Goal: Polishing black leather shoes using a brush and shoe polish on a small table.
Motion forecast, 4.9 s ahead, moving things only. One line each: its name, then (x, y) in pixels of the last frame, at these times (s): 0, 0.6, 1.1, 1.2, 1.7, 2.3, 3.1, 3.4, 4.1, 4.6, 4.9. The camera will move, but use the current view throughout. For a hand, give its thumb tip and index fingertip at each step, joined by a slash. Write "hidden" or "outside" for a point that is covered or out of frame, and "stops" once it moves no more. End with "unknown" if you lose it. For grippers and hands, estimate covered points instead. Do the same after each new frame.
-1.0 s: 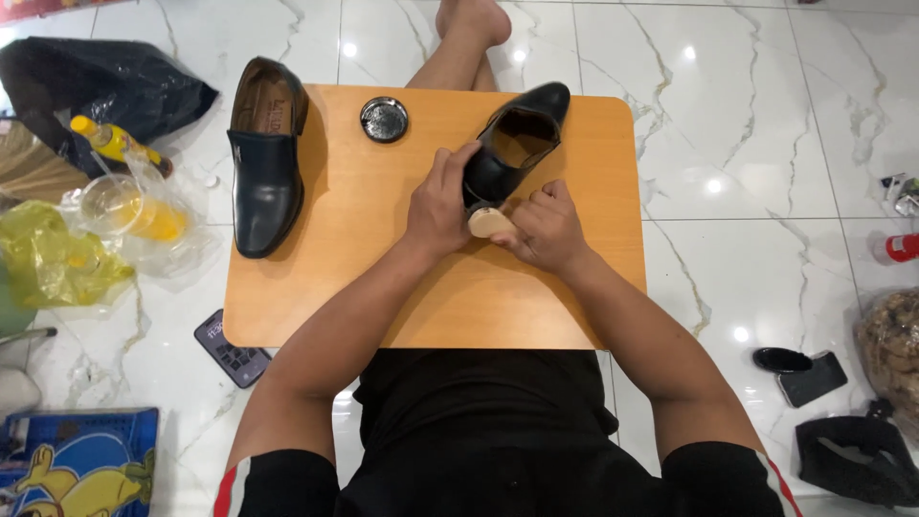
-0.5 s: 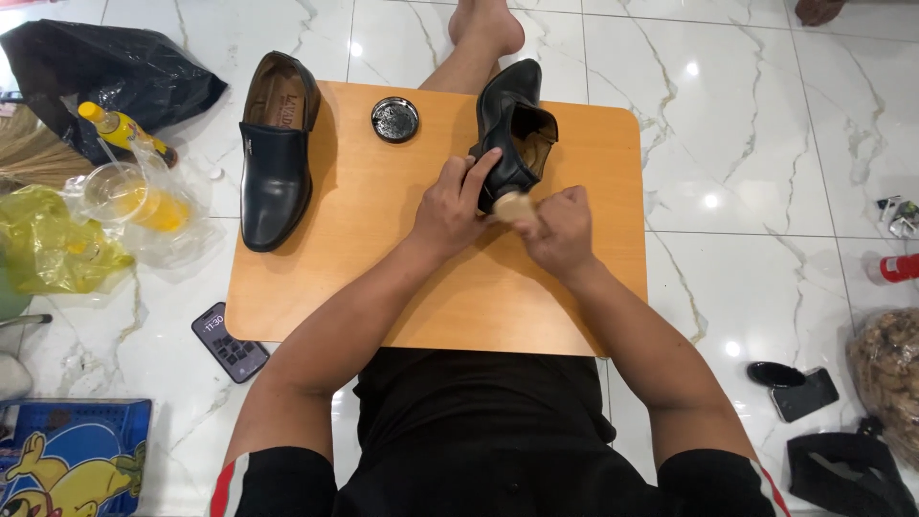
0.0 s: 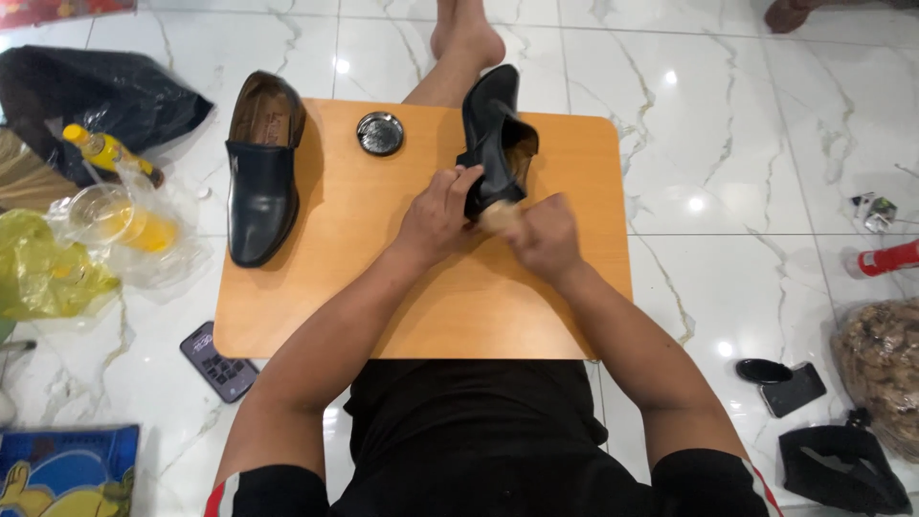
black leather shoe: (495, 141) (501, 135) (511, 136) (509, 138) (513, 162) (525, 159) (527, 159) (528, 161) (529, 160) (523, 163) (522, 164)
small wooden shoe brush: (501, 218) (540, 186) (537, 173) (531, 183) (529, 199) (641, 160) (620, 168) (621, 167) (606, 168) (614, 230) (547, 231)
left hand: (478, 206)/(478, 165) (464, 214)/(459, 146) (468, 212)/(478, 146) (465, 210)/(473, 143) (493, 223)/(463, 156) (484, 228)/(468, 161) stops
right hand: (500, 235)/(524, 235) (546, 197)/(552, 197) (544, 188)/(539, 183) (540, 192)/(535, 190) (547, 200)/(533, 194) (599, 174)/(608, 174) (618, 159)/(586, 162) (619, 160)/(597, 145) (607, 159)/(587, 143) (610, 187)/(581, 216) (545, 227)/(539, 211)

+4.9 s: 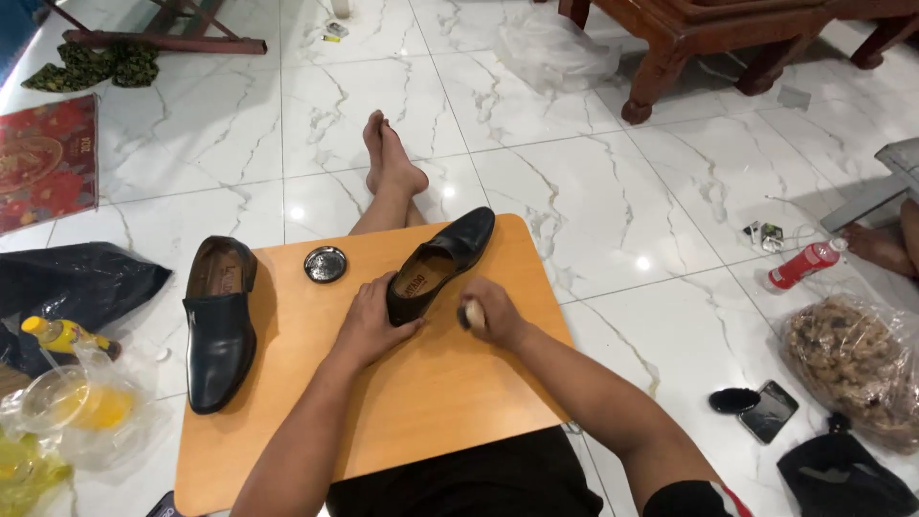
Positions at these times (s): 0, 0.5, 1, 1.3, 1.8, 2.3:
black leather shoe: (439, 263) (419, 253) (417, 259) (428, 263) (413, 261) (410, 254)
small wooden shoe brush: (472, 313) (479, 245) (465, 267) (428, 278) (420, 280) (491, 245)
left hand: (422, 325)/(396, 273) (408, 292)/(367, 258) (391, 297)/(359, 260) (401, 308)/(373, 269) (394, 298)/(360, 269) (374, 286)/(353, 272)
right hand: (469, 310)/(463, 297) (472, 266)/(488, 235) (465, 284)/(476, 253) (437, 295)/(432, 271) (439, 263)/(422, 265) (480, 262)/(488, 248)

